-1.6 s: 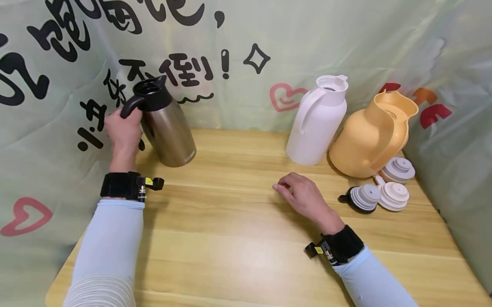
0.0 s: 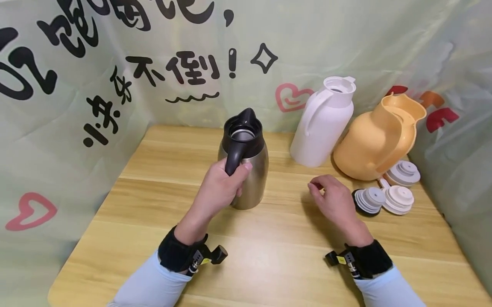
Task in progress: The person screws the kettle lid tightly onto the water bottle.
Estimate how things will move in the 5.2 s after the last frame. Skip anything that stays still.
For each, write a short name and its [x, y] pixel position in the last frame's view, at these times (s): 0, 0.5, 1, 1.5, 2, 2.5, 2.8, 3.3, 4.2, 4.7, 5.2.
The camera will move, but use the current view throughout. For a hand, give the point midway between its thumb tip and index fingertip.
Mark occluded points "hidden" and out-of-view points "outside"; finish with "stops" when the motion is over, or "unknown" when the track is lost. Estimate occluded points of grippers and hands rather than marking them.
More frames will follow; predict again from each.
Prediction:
stainless steel thermos jug with black handle: [245, 162] [244, 162] [244, 162] [245, 163] [250, 165] [253, 167] [253, 167] [252, 167] [259, 169] [261, 171] [262, 171]
black lid with gray stopper: [369, 200] [369, 200] [341, 194] [317, 189] [301, 185] [299, 187] [302, 181] [302, 172] [313, 116] [274, 111] [266, 129]
left hand: [251, 172] [251, 173] [252, 173] [254, 175] [254, 181] [255, 183] [257, 183] [257, 183] [264, 185] [274, 186] [275, 187]
right hand: [316, 186] [363, 185] unknown

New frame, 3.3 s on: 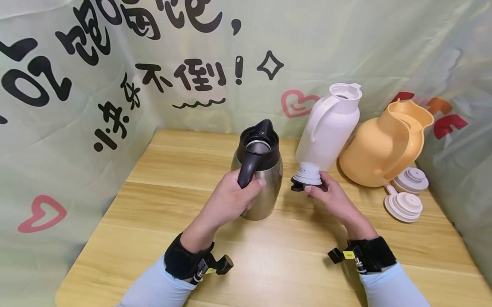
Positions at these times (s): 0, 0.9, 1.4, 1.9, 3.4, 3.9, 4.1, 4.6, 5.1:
stainless steel thermos jug with black handle: [258, 172] [265, 175] [267, 176] stops
black lid with gray stopper: [308, 177] [321, 122] [280, 118] [272, 135] [275, 138] stops
left hand: [264, 188] [270, 191] [281, 191] stops
right hand: [313, 180] [327, 123] [285, 112] [273, 136] [273, 140] [271, 135] [281, 128] [286, 142] [277, 143]

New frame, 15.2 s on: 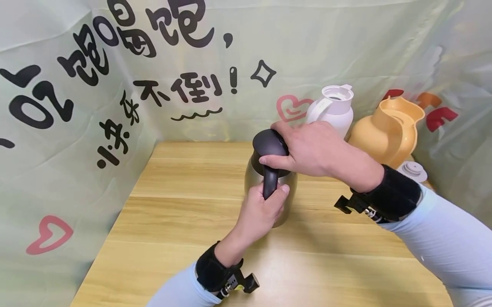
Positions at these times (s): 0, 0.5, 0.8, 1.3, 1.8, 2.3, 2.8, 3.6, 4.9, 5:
black lid with gray stopper: [272, 144] [270, 144] [269, 143] [267, 144] [269, 144] [267, 143] [265, 142] [266, 142] [262, 140] [262, 140]

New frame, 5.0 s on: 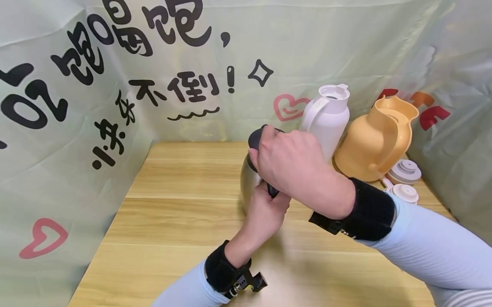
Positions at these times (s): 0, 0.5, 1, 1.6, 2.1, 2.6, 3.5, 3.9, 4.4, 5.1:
stainless steel thermos jug with black handle: [264, 179] [266, 178] [267, 178] [268, 178] [268, 178] [269, 178] [268, 177] [266, 177] [262, 176] [224, 161]
black lid with gray stopper: [261, 139] [261, 141] [263, 140] [264, 137] [263, 137] [263, 136] [270, 140] [267, 139] [260, 138] [213, 122]
left hand: [287, 197] [291, 195] [291, 193] [288, 190] [289, 190] [289, 192] [291, 192] [283, 190] [263, 185] [212, 162]
right hand: [269, 150] [271, 145] [267, 140] [270, 137] [271, 138] [267, 138] [282, 127] [292, 136] [293, 156] [298, 171]

